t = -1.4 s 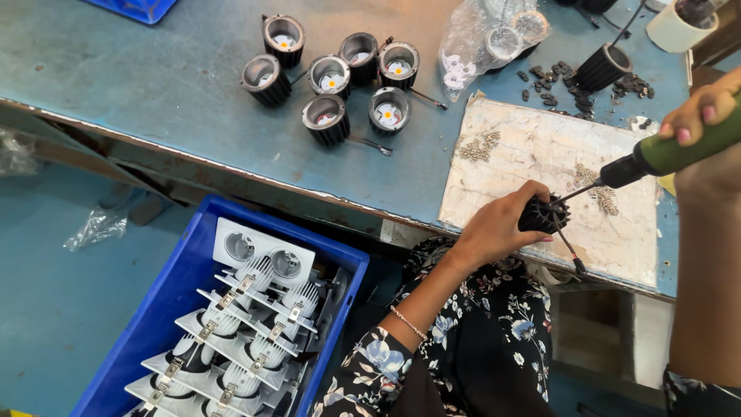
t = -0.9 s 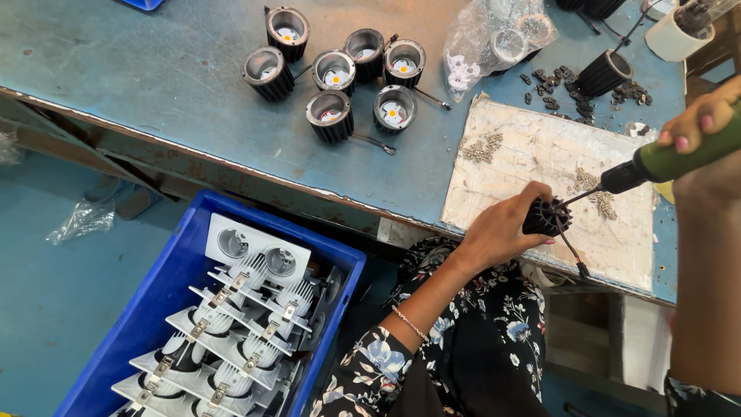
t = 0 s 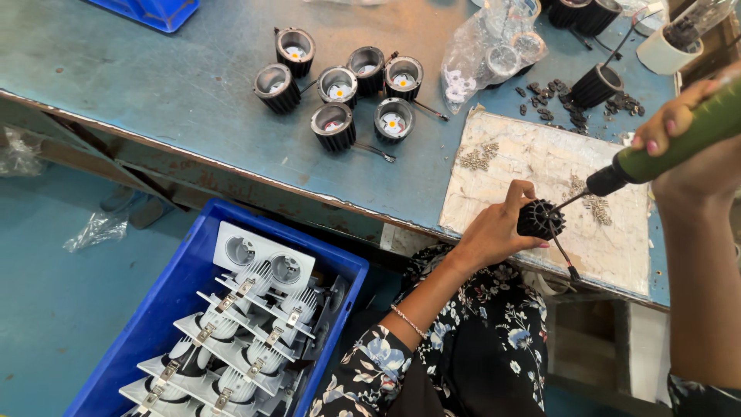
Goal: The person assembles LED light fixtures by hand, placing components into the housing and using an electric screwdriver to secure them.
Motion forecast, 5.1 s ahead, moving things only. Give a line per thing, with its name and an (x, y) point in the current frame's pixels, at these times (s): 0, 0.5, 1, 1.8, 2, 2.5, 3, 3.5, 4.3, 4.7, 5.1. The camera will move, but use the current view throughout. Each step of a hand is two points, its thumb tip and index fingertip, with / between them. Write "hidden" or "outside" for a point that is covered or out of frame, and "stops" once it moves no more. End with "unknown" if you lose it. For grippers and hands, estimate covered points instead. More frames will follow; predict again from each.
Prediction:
green electric screwdriver: (669, 147) (677, 167) (682, 142) (700, 124) (729, 137) (733, 141) (733, 141) (729, 132) outside outside (737, 174)
left hand: (548, 246)/(527, 191) (548, 246)/(527, 194) (546, 246)/(524, 195) (547, 246)/(523, 193) (547, 248)/(525, 193) (547, 247)/(524, 193) (546, 248)/(524, 194) (547, 247)/(524, 193) (552, 232)/(519, 189) (552, 230)/(515, 186) (548, 259)/(534, 198)
right hand: outside/(692, 114) outside/(711, 145) outside/(696, 121) outside/(695, 115) outside/(737, 118) outside outside/(731, 130) outside/(711, 129) outside outside outside

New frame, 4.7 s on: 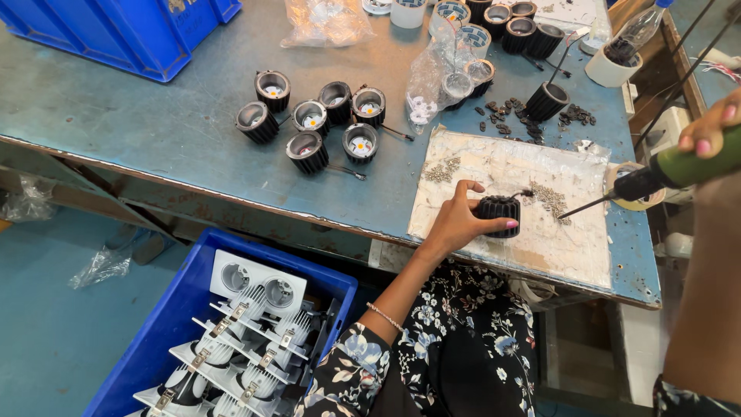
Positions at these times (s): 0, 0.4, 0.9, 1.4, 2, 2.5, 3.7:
green electric screwdriver: (683, 166) (654, 160) (618, 141) (617, 149) (617, 155) (612, 154) (605, 148)
left hand: (510, 225)/(479, 190) (510, 253)/(493, 199) (510, 253)/(498, 206) stops
right hand: outside/(725, 143) (734, 125)/(678, 129) (700, 135)/(627, 127) (699, 138)/(626, 132) (699, 132)/(632, 136) (691, 128)/(626, 135) (668, 103)/(613, 125)

